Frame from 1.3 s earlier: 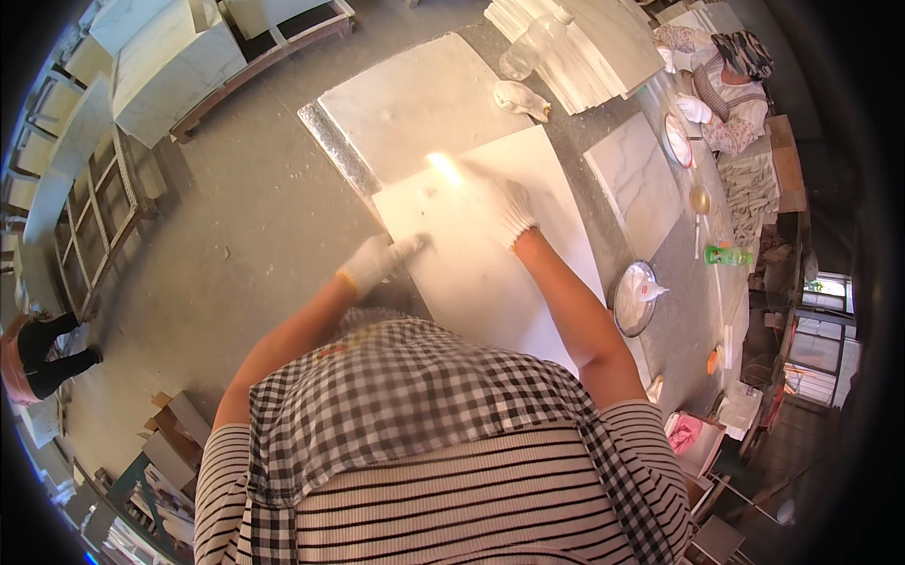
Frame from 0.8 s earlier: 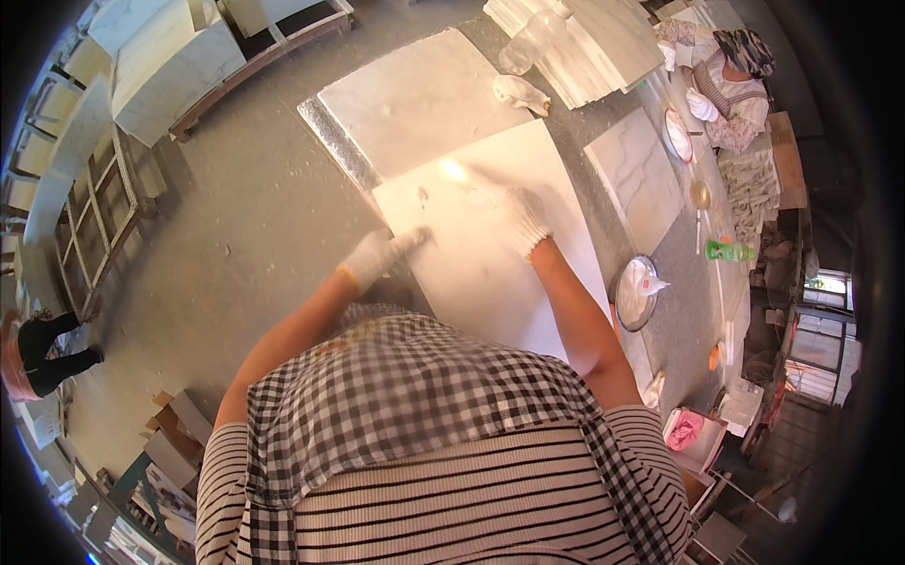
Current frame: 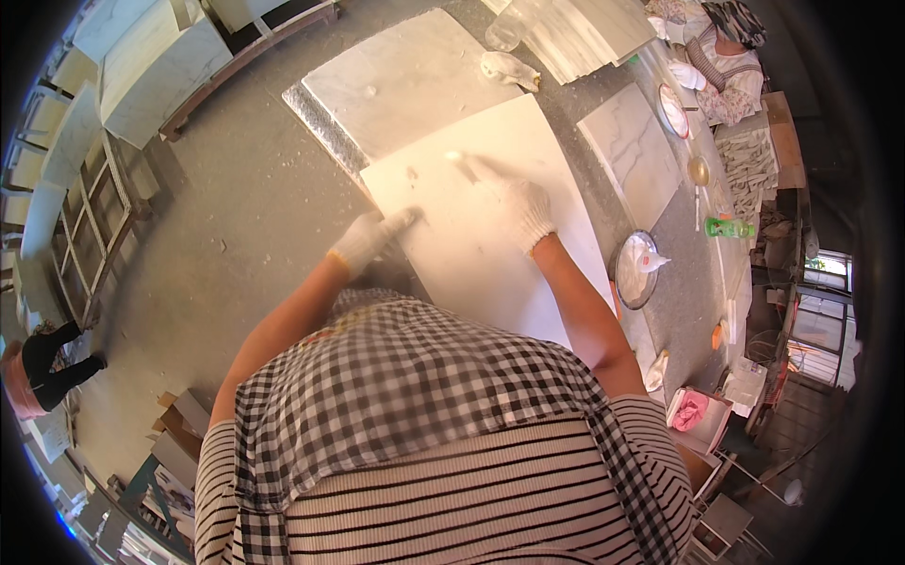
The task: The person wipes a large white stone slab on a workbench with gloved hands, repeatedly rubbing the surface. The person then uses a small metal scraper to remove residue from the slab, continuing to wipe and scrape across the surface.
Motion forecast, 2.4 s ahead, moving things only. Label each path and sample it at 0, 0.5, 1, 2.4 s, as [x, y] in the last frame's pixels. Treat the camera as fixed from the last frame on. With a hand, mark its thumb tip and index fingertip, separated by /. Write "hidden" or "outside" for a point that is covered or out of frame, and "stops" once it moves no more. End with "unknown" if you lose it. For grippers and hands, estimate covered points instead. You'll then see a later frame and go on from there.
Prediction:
small metal scraper: [462, 165] [497, 160] [590, 226] [545, 229]
left hand: [415, 211]/[402, 229] [413, 244]/[385, 248] [494, 314]/[520, 283] [342, 222]/[332, 228]
right hand: [465, 192]/[458, 160] [502, 192]/[508, 161] [577, 246]/[599, 221] [535, 259]/[552, 232]

